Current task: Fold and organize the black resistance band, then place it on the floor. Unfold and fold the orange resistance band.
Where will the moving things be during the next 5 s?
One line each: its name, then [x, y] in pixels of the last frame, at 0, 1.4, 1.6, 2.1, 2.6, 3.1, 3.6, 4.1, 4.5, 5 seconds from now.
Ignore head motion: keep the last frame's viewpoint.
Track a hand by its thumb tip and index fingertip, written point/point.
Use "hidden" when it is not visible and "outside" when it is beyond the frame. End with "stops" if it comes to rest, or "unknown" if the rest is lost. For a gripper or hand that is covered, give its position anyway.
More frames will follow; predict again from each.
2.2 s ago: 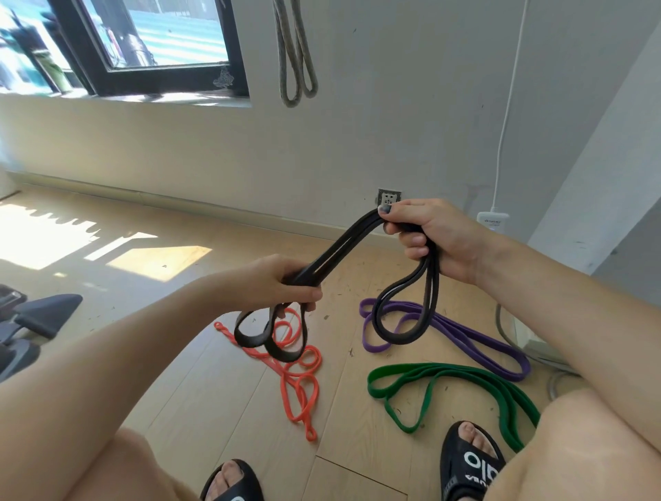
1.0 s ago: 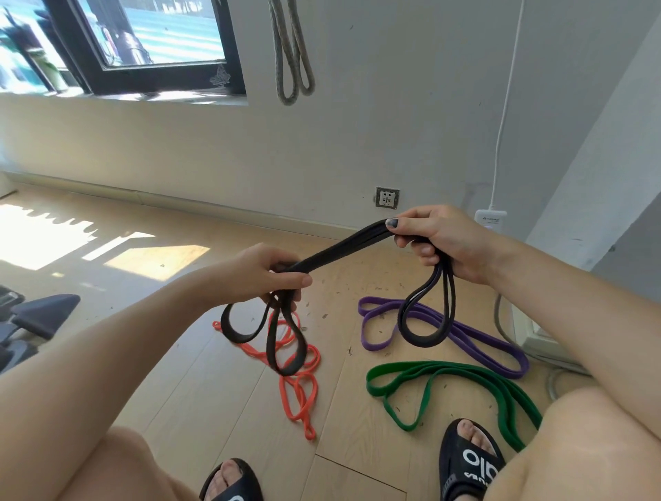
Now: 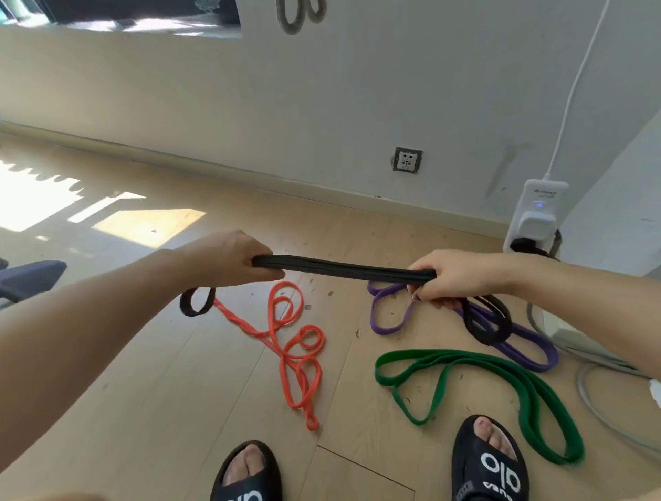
black resistance band: [344, 270] [334, 229] [331, 227] [385, 275] stops
orange resistance band: [287, 351] [287, 351] [287, 351] [285, 356] [287, 327] [304, 370] [316, 360] [319, 345] [329, 354] [322, 346]
left hand: [281, 274]/[265, 279] [306, 262]/[297, 242] [305, 257]/[299, 239] [266, 336]/[281, 333] [302, 251]/[287, 261] [341, 272]/[325, 274] [359, 266]/[340, 256] [359, 264]/[342, 258] [387, 270]/[371, 248] [375, 260]/[369, 244]
right hand: [416, 293]/[416, 295] [364, 259]/[362, 241] [351, 262]/[347, 243] [312, 340]/[306, 333] [332, 298]/[315, 266] [357, 254]/[357, 262] [381, 262]/[369, 257] [377, 256]/[374, 245] [350, 228]/[376, 232] [379, 230]/[385, 216]

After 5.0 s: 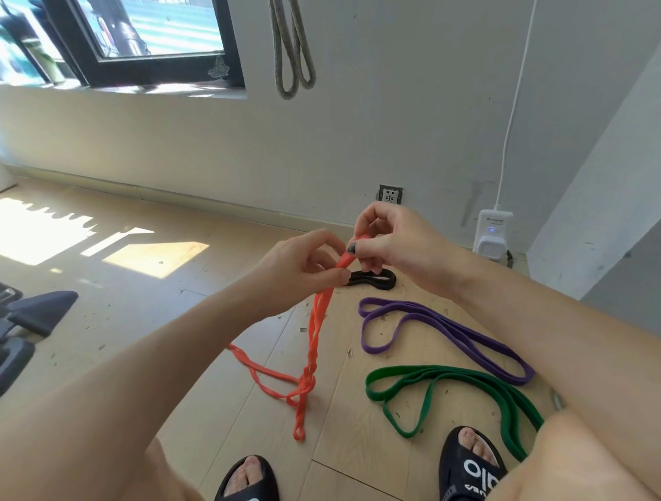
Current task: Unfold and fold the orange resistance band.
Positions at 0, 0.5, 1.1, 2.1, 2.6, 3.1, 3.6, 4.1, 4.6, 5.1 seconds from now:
orange resistance band: [312, 346] [315, 344] [314, 346] [308, 347] [300, 348] [291, 351] [310, 350] [297, 354] [308, 346] [298, 351]
left hand: [350, 273]/[346, 261] [347, 281]/[342, 271] [344, 260]/[348, 263] [340, 260]/[346, 268] [334, 267]/[345, 272] [337, 272]/[346, 278] [345, 267]/[353, 278] [347, 276]/[350, 286] [344, 281]/[346, 295] [345, 282]/[349, 301]
right hand: [353, 250]/[357, 239] [344, 251]/[346, 233] [343, 236]/[348, 223] [344, 236]/[349, 228] [346, 237]/[349, 229] [344, 237]/[326, 224] [342, 231]/[352, 237] [329, 232]/[320, 238] [344, 226]/[358, 237] [328, 251]/[343, 278]

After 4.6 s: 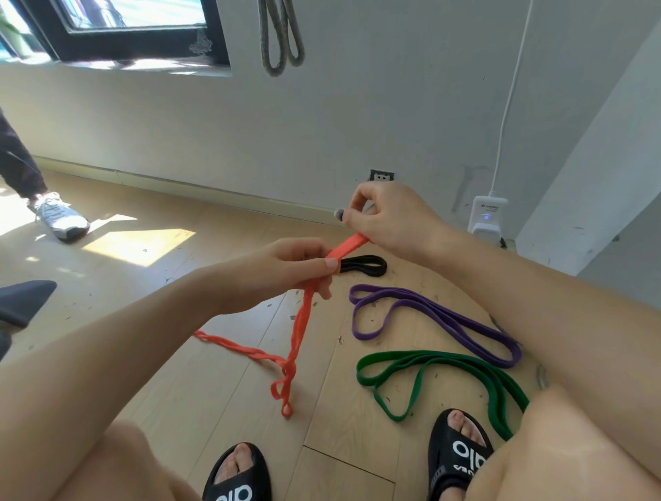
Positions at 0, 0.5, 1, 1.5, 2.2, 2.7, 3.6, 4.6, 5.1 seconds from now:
orange resistance band: [297, 333] [287, 337] [284, 332] [283, 329] [290, 325] [270, 323] [315, 313] [290, 305] [286, 304]
left hand: [335, 265]/[338, 280] [336, 266]/[340, 286] [340, 258]/[333, 281] [326, 271]/[324, 285] [325, 279]/[328, 277] [322, 270]/[320, 280] [327, 278]/[334, 281] [311, 264]/[306, 261] [321, 274]/[323, 269]
right hand: [335, 207]/[349, 220] [319, 234]/[334, 262] [324, 223]/[350, 249] [326, 231]/[350, 260] [334, 229]/[343, 253] [328, 253]/[324, 257] [330, 235]/[339, 261] [343, 251]/[342, 252] [350, 265]/[343, 268]

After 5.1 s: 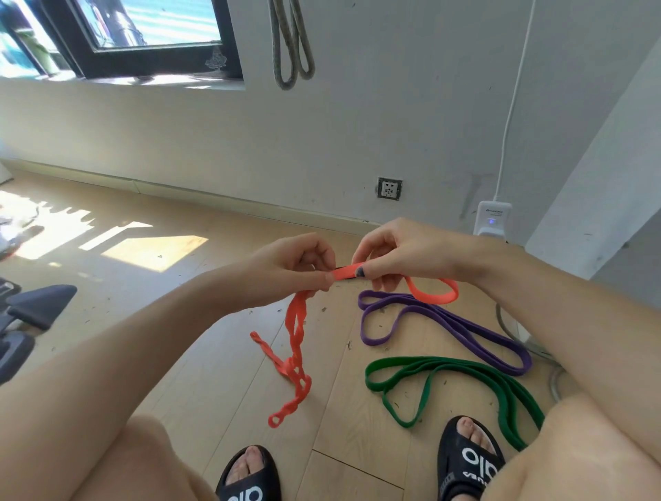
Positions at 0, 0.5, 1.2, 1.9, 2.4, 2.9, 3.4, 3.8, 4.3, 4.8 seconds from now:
orange resistance band: [297, 308] [310, 306] [271, 312] [278, 313] [271, 314] [273, 308] [324, 271] [316, 260] stops
left hand: [331, 279]/[333, 275] [331, 274]/[340, 280] [335, 265]/[324, 286] [327, 266]/[325, 283] [316, 287]/[313, 298] [316, 281]/[316, 297] [318, 280]/[317, 295] [314, 268]/[311, 266] [317, 260]/[325, 267] [310, 250]/[329, 268]
right hand: [359, 271]/[352, 273] [343, 251]/[349, 273] [330, 247]/[345, 274] [329, 252]/[333, 271] [331, 254]/[342, 277] [333, 259]/[330, 267] [334, 257]/[335, 269] [337, 243]/[337, 259] [342, 233]/[346, 251] [342, 226]/[348, 246]

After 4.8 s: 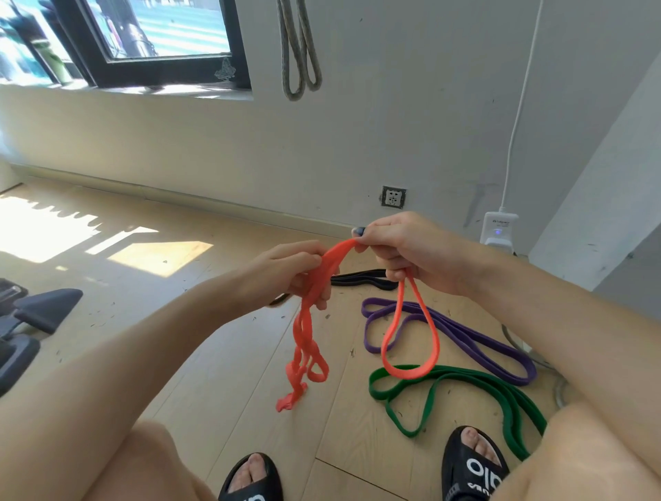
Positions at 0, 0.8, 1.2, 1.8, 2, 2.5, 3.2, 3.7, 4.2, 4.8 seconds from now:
left hand: [319, 258]/[337, 276] [330, 271]/[329, 284] [321, 284]/[316, 303] [318, 269]/[314, 294] [314, 270]/[309, 293] [320, 271]/[311, 292] [321, 280]/[317, 280] [320, 284]/[311, 283] [311, 276]/[304, 273] [299, 274]/[282, 280]
right hand: [351, 235]/[356, 254] [348, 255]/[343, 261] [351, 254]/[351, 270] [343, 254]/[351, 274] [348, 256]/[356, 276] [337, 274]/[337, 287] [342, 272]/[335, 272] [321, 267]/[321, 274] [337, 256]/[334, 257] [354, 251]/[349, 254]

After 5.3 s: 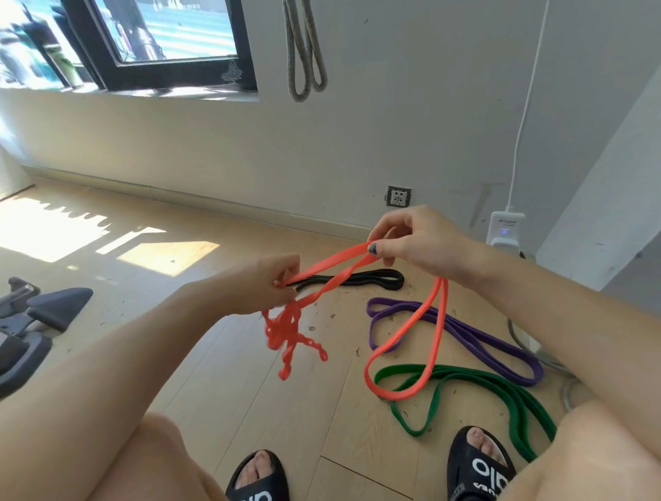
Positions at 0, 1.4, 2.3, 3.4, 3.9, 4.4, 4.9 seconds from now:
orange resistance band: [333, 267] [326, 247] [345, 266] [330, 264] [343, 275] [335, 274] [323, 276]
left hand: [294, 290]/[285, 285] [318, 308]/[322, 303] [342, 272]/[346, 264] [318, 268]/[322, 252] [336, 270]/[345, 278] [340, 283]/[326, 290] [304, 270]/[307, 271]
right hand: [369, 245]/[367, 249] [352, 242]/[348, 244] [354, 262]/[348, 254] [350, 262]/[345, 257] [357, 260]/[351, 259] [350, 267]/[345, 265] [341, 272]/[332, 269]

